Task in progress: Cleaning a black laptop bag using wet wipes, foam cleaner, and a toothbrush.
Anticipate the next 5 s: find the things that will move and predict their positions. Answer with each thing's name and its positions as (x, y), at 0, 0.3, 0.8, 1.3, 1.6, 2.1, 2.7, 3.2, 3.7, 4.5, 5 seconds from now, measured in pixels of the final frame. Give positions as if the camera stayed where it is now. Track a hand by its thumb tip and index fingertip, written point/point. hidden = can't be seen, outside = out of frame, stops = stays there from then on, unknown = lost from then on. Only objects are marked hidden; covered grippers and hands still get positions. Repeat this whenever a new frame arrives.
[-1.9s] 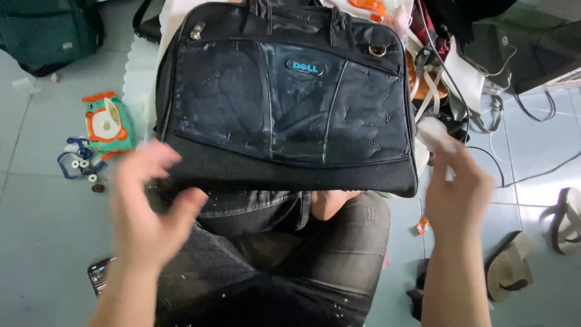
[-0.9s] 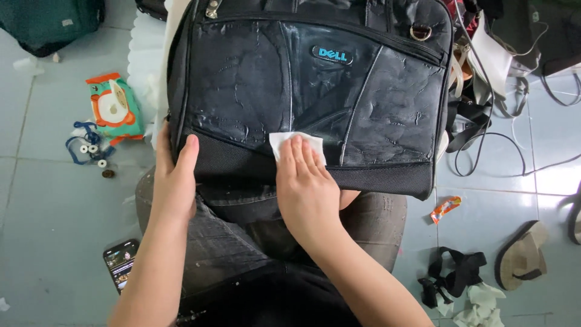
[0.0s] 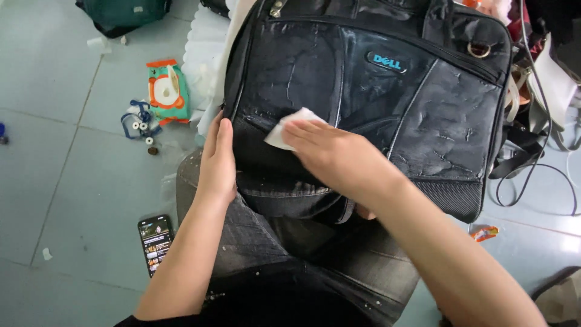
black Dell laptop bag: (365, 98) (369, 96) (370, 98) (370, 93) (377, 88) (382, 100) (373, 103) (375, 102) (371, 98) (358, 95) (359, 97)
white wet wipe: (295, 130) (362, 155) (447, 179) (334, 122) (266, 85) (296, 92) (404, 121) (420, 128) (381, 86) (360, 92) (357, 74)
left hand: (225, 117)/(224, 106) (238, 125)/(240, 113) (234, 124)/(240, 114) (231, 118)/(239, 110) (228, 114)/(238, 109) (233, 102)/(229, 107) (223, 117)/(234, 111) (227, 123)/(235, 116) (231, 110)/(232, 111) (227, 113)/(231, 113) (229, 117)/(229, 117)
right hand: (299, 147)/(285, 134) (373, 182)/(354, 160) (456, 208)/(442, 185) (327, 160)/(321, 123) (264, 122)/(253, 87) (309, 124)/(290, 99) (430, 159)/(410, 131) (391, 161)/(405, 129) (347, 126)/(342, 97) (349, 143)/(334, 108) (355, 118)/(338, 95)

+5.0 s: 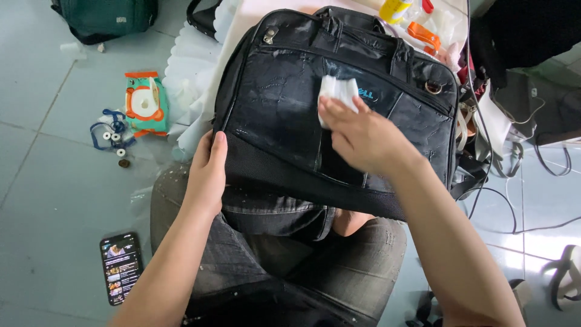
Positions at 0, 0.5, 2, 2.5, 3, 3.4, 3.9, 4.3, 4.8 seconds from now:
black Dell laptop bag: (340, 116) (337, 119) (343, 125) (343, 125) (343, 125) (343, 125) (339, 122) (331, 122) (330, 125)
white wet wipe: (338, 97) (358, 76) (369, 193) (352, 206) (329, 255) (417, 179) (340, 177) (417, 152) (355, 187)
left hand: (221, 127)/(218, 128) (217, 131)/(219, 130) (204, 142)/(180, 122) (327, 212)/(330, 209) (328, 250)/(343, 220) (208, 144)/(177, 108) (227, 149)/(217, 145) (226, 144)/(211, 144) (220, 146)/(217, 144)
right hand: (336, 135)/(321, 114) (358, 101)/(343, 82) (400, 183)/(390, 170) (367, 223)/(368, 188) (342, 257)/(327, 249) (412, 199)/(415, 177) (348, 195)/(343, 179) (413, 165)/(417, 148) (340, 225)/(344, 189)

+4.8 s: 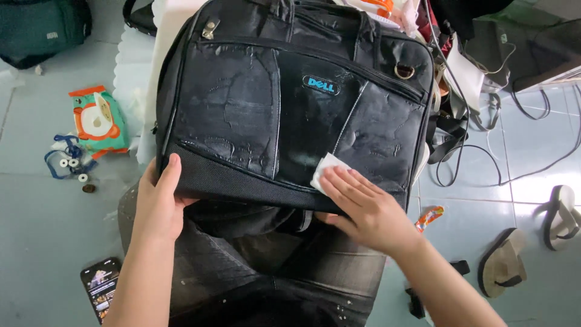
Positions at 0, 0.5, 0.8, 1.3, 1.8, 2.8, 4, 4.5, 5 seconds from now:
white wet wipe: (330, 173) (324, 169) (326, 165) (353, 116) (370, 80) (398, 97) (372, 101) (347, 162) (341, 174)
left hand: (178, 150)/(179, 146) (173, 146)/(179, 144) (175, 148)/(181, 145) (176, 150)/(183, 146) (172, 145)/(178, 142) (165, 149)/(175, 139) (171, 136)/(170, 141) (174, 141)/(180, 144) (174, 143)/(185, 133)
right hand: (318, 215)/(317, 177) (314, 183)/(335, 177) (319, 173)/(332, 176) (352, 123)/(359, 129) (371, 86)/(382, 94) (406, 109)/(404, 106) (343, 137)/(350, 97) (311, 204)/(325, 159) (320, 214)/(327, 178)

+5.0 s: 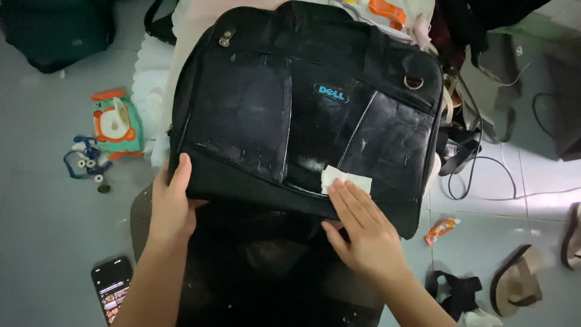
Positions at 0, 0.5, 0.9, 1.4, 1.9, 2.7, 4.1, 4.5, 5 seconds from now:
black Dell laptop bag: (307, 120) (302, 116) (298, 117) (300, 115) (296, 123) (288, 115) (286, 112) (280, 115) (286, 121)
white wet wipe: (345, 183) (395, 188) (399, 173) (410, 111) (378, 97) (310, 70) (285, 74) (276, 119) (259, 131)
left hand: (182, 159)/(191, 148) (180, 160)/(188, 153) (185, 147)/(181, 157) (181, 152)/(178, 158) (183, 148)/(177, 156) (180, 146)/(165, 152) (182, 154)/(185, 152) (145, 188)/(158, 189) (170, 199)/(199, 168)
right hand: (326, 223)/(332, 187) (380, 223)/(384, 192) (371, 211)/(385, 172) (385, 150)/(396, 112) (349, 138)/(362, 98) (283, 101)/(292, 71) (255, 135)/(263, 84) (273, 172)/(263, 151) (260, 136)/(269, 134)

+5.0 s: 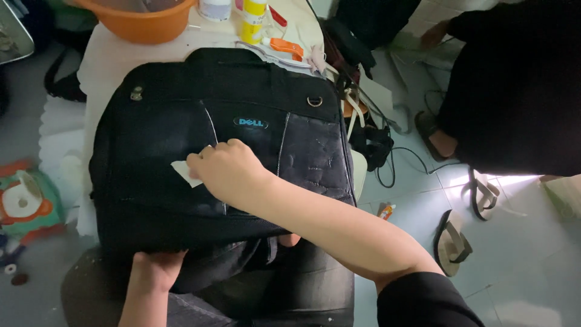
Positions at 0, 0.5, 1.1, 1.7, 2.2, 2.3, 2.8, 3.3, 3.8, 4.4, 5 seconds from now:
black Dell laptop bag: (223, 153) (240, 151) (238, 157) (231, 158) (224, 153) (222, 153) (223, 159) (220, 159) (224, 159) (225, 162) (214, 167)
white wet wipe: (190, 170) (136, 161) (153, 127) (220, 134) (190, 125) (185, 128) (186, 129) (183, 144) (198, 192) (228, 240) (315, 149)
left hand: (105, 260)/(135, 219) (105, 283)/(130, 242) (123, 273)/(147, 243) (143, 259)/(163, 243) (141, 267)/(164, 235) (144, 270)/(165, 235) (170, 282)/(185, 233) (213, 254)/(211, 225) (208, 250)/(213, 225) (199, 254)/(212, 232) (201, 269)/(203, 238)
right hand: (192, 175)/(202, 171) (145, 154)/(158, 159) (167, 126)/(177, 128) (233, 140)/(227, 139) (188, 139)/(186, 124) (186, 135)/(185, 127) (187, 130)/(185, 127) (190, 147)/(184, 144) (202, 195)/(192, 189) (239, 242)/(224, 243) (324, 152)/(311, 153)

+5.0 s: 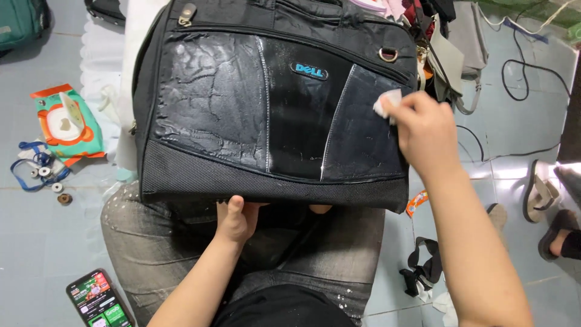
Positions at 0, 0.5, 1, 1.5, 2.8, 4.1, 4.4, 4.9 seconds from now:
black Dell laptop bag: (277, 104) (274, 102) (279, 102) (271, 103) (276, 101) (281, 104) (302, 105) (286, 105)
white wet wipe: (388, 104) (361, 162) (387, 87) (347, 73) (326, 84) (344, 173) (272, 163) (272, 71)
left hand: (253, 203)/(254, 175) (236, 197)/(242, 172) (235, 199)/(250, 168) (229, 195)/(249, 167) (232, 196)/(251, 169) (256, 205)/(251, 175) (267, 205)/(265, 183) (247, 203)/(252, 183)
right hand: (397, 109)/(381, 108) (371, 171)/(360, 173) (388, 92)/(386, 91) (351, 77)/(347, 82) (328, 90)/(324, 98) (354, 171)/(349, 183) (278, 156)/(274, 167) (288, 81)/(281, 81)

